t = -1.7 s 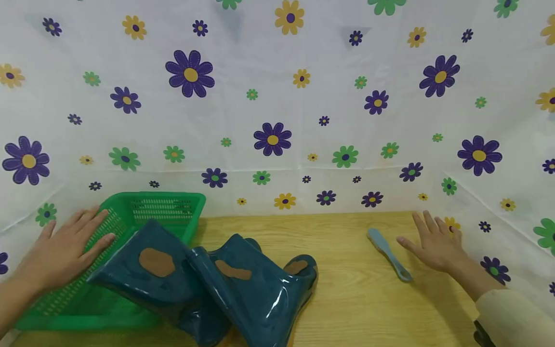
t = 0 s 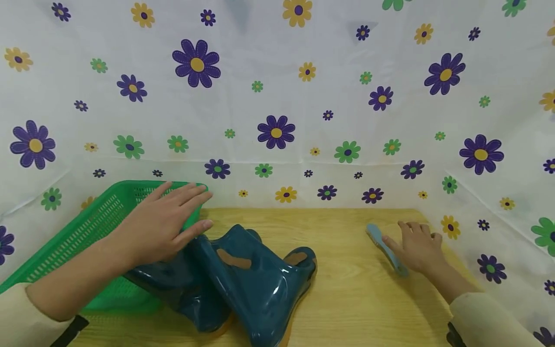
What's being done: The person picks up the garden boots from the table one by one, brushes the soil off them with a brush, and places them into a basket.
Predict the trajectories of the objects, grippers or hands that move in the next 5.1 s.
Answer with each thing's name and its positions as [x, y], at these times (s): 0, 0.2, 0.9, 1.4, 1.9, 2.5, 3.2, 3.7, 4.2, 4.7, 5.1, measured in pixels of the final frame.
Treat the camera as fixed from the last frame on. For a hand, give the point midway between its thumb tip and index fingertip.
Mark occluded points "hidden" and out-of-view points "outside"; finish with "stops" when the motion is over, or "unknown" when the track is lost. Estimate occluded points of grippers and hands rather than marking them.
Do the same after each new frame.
light blue brush: [385, 248] [385, 248] [382, 244] [381, 244] [368, 248] [349, 254] [333, 278] [336, 266] [332, 274] [334, 266] [337, 247]
left hand: [208, 209] [223, 216] [281, 253] [286, 263] [286, 266] [285, 268] stops
right hand: [374, 225] [370, 229] [372, 243] [372, 246] unknown

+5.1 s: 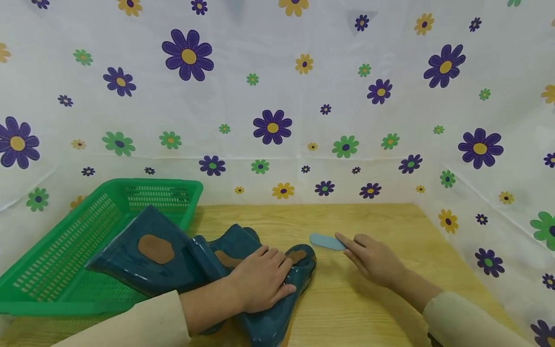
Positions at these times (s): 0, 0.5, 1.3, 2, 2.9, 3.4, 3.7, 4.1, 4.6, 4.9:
light blue brush: [336, 245] [334, 257] [333, 258] [337, 256] [341, 263] [341, 271] [337, 266] [324, 276] [337, 261] [328, 270]
right hand: [327, 243] [326, 250] [327, 250] [330, 250] [333, 257] [335, 264] [332, 257] [319, 261] [331, 249] [321, 257]

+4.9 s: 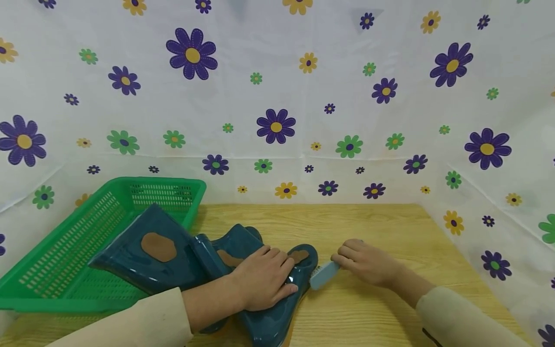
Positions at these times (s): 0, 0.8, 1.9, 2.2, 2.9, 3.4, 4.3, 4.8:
light blue brush: [330, 271] [323, 268] [320, 272] [332, 265] [325, 258] [322, 258] [306, 249] [298, 251]
teal rubber boot: [261, 281] [260, 281] [260, 282] [260, 281] [260, 282] [259, 281] [264, 271] [261, 271]
left hand: [285, 269] [286, 269] [286, 269] [287, 267] [221, 234] [210, 240] [225, 229] [233, 223]
right hand: [324, 257] [317, 253] [314, 256] [325, 251] [317, 247] [315, 248] [299, 244] [291, 246]

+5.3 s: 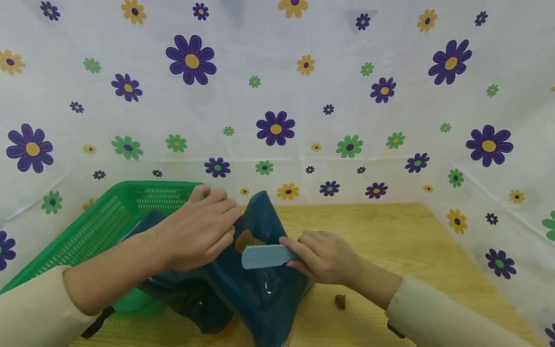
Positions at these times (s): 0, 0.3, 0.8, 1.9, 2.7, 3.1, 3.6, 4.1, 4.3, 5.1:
light blue brush: [277, 255] [263, 250] [271, 243] [272, 249] [278, 248] [282, 242] [282, 242] [282, 239] [277, 242] [276, 247]
right hand: [275, 247] [263, 242] [269, 236] [270, 239] [273, 239] [277, 235] [277, 236] [278, 231] [276, 234] [274, 241]

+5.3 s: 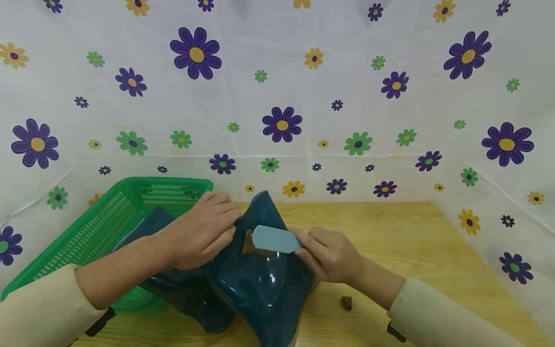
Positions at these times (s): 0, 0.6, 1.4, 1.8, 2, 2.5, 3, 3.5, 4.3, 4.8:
light blue brush: [287, 242] [284, 247] [290, 238] [288, 248] [281, 246] [289, 244] [288, 249] [285, 247] [293, 247] [293, 252]

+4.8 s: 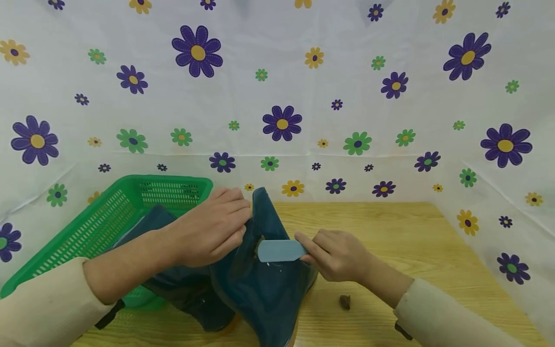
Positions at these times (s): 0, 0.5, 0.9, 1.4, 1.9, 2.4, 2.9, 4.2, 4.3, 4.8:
light blue brush: [292, 251] [290, 246] [304, 249] [300, 251] [307, 255] [308, 257] [327, 261] [354, 246] [357, 241] [350, 249]
long brown strip of soil: [258, 248] [262, 247] [265, 246] [264, 253] [272, 258] [281, 257] [290, 256] [329, 301] stops
right hand: [290, 242] [291, 239] [298, 243] [295, 245] [300, 248] [301, 249] [317, 253] [348, 243] [350, 241] [343, 244]

